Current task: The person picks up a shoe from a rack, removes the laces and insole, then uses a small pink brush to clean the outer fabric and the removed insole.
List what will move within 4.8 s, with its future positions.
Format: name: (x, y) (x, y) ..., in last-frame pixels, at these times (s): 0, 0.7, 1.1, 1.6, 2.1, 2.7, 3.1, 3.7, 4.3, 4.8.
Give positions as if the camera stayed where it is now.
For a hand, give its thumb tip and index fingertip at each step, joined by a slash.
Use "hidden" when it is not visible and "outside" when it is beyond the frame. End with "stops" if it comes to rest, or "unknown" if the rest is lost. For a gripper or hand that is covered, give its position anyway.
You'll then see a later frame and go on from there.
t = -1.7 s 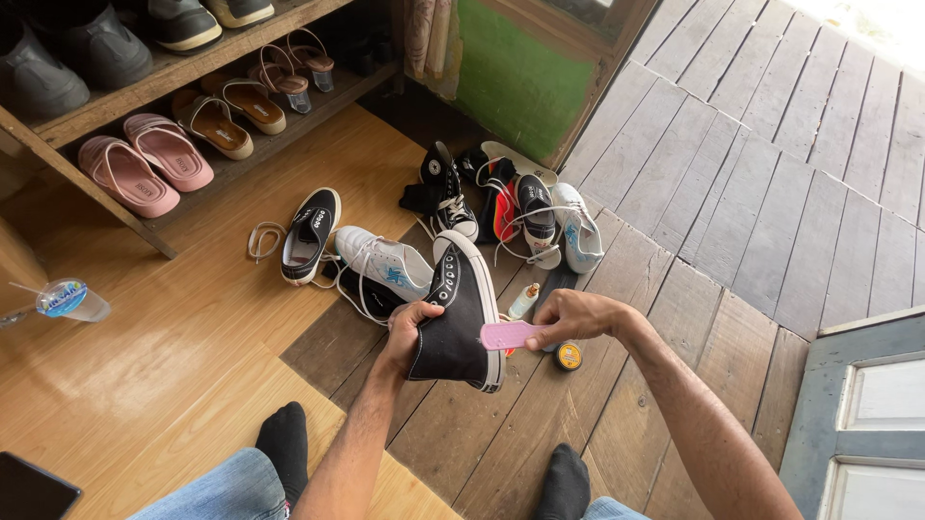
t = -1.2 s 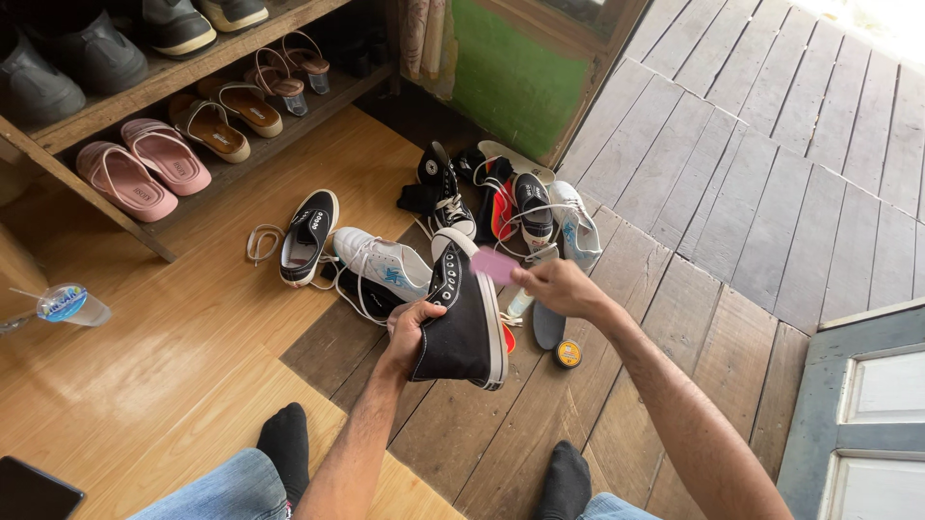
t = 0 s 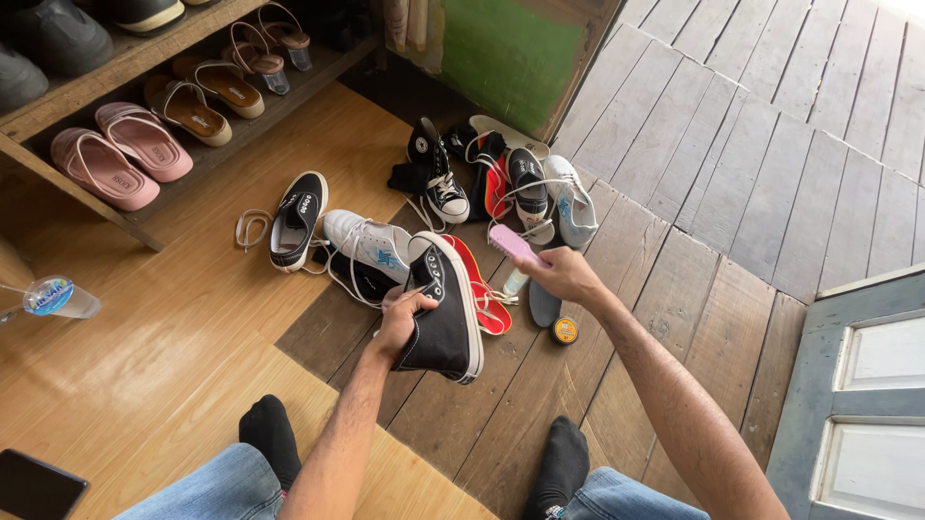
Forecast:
black high-top sneaker without laces: (441, 311) (424, 357) (431, 357) (429, 357) (433, 365) stops
small pink brush: (517, 248) (478, 329) (479, 351) (494, 372) stops
black insole: (545, 300) (545, 300) (545, 300) (545, 300) (545, 300) (545, 300) (545, 300) (545, 300) (545, 300) (602, 203)
left hand: (428, 301)/(442, 298) (427, 349)/(431, 356) (457, 364)/(454, 363) (466, 356)/(452, 358) (486, 332)/(473, 339) (481, 334)/(470, 340) (487, 330)/(476, 330) (515, 324)/(504, 322) (529, 310)/(521, 305) (533, 318)/(524, 289)
right hand: (518, 263)/(533, 278) (486, 344)/(497, 351) (490, 366)/(498, 359) (510, 354)/(513, 344) (538, 320)/(554, 306) (550, 302)/(552, 291) (577, 279)/(580, 273) (532, 319)/(530, 304) (523, 317)/(537, 307) (555, 280)/(565, 281)

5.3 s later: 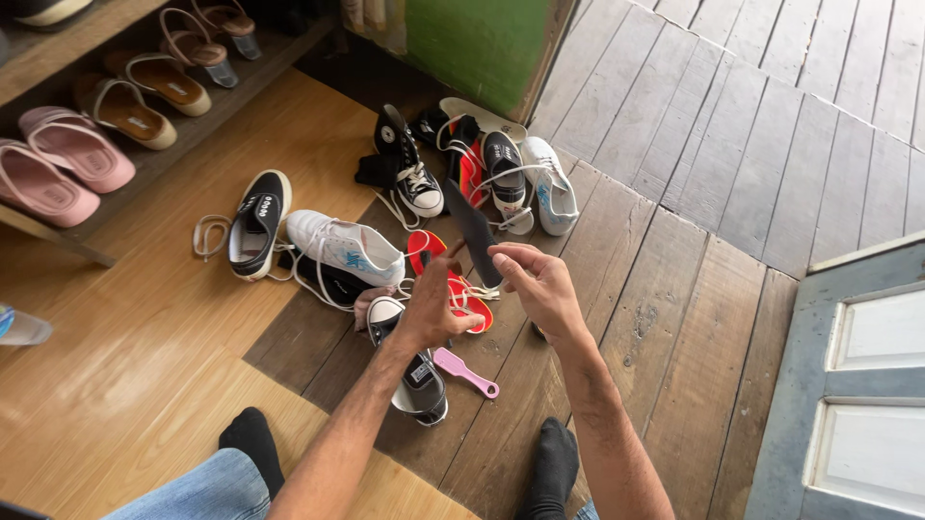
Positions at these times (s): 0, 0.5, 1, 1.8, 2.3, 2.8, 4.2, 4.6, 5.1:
small pink brush: (464, 371) (464, 371) (464, 371) (421, 276) (444, 222) (423, 263) (518, 132) (516, 193) (568, 97)
black insole: (473, 234) (412, 307) (374, 320) (369, 305) (390, 307) (400, 300) (481, 177) (483, 142) (489, 113)
left hand: (480, 320)/(456, 260) (410, 355)/(382, 294) (387, 315)/(373, 311) (331, 273)/(391, 281) (355, 266)/(423, 293) (361, 255)/(437, 291) (453, 124)/(520, 170) (448, 81)/(514, 92) (454, 99)/(466, 103)
right hand: (497, 259)/(490, 251) (440, 285)/(433, 280) (445, 352)/(451, 344) (438, 281)/(435, 287) (468, 227)/(471, 227) (446, 263)/(456, 266) (539, 153)/(533, 163) (542, 194)/(541, 202) (578, 132)/(569, 142)

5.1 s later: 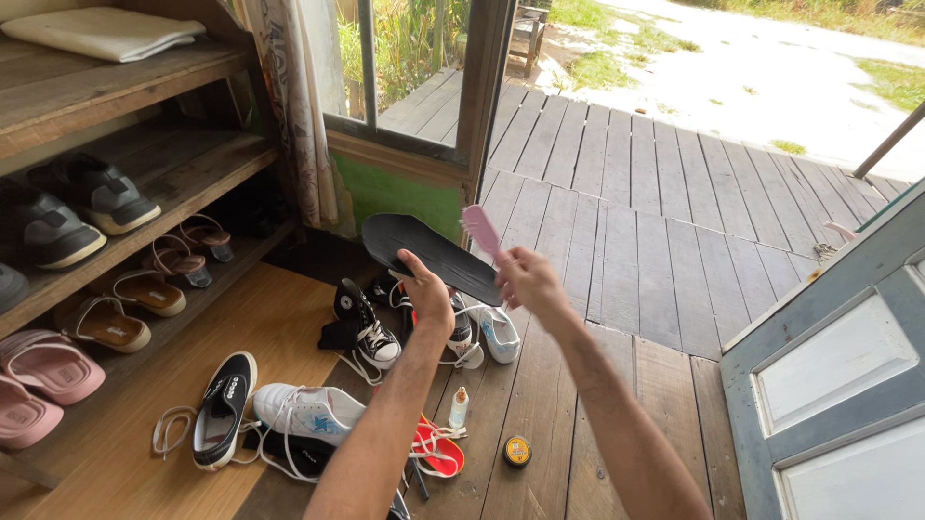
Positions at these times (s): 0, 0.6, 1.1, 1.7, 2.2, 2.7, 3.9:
small pink brush: (486, 237) (448, 275) (493, 259) (470, 286) (422, 265) (461, 254) (448, 285)
black insole: (431, 257) (417, 261) (401, 263) (396, 263) (407, 252) (367, 249) (428, 280)
left hand: (401, 253)/(411, 253) (390, 269)/(399, 270) (378, 266)/(381, 268) (372, 264)/(375, 264) (384, 255)/(401, 246) (339, 252)/(349, 254) (401, 253)/(405, 264)
right hand: (499, 259)/(495, 268) (463, 287)/(464, 303) (502, 275)/(497, 285) (479, 297)/(476, 308) (437, 280)/(434, 292) (474, 275)/(470, 285) (463, 291)/(467, 300)

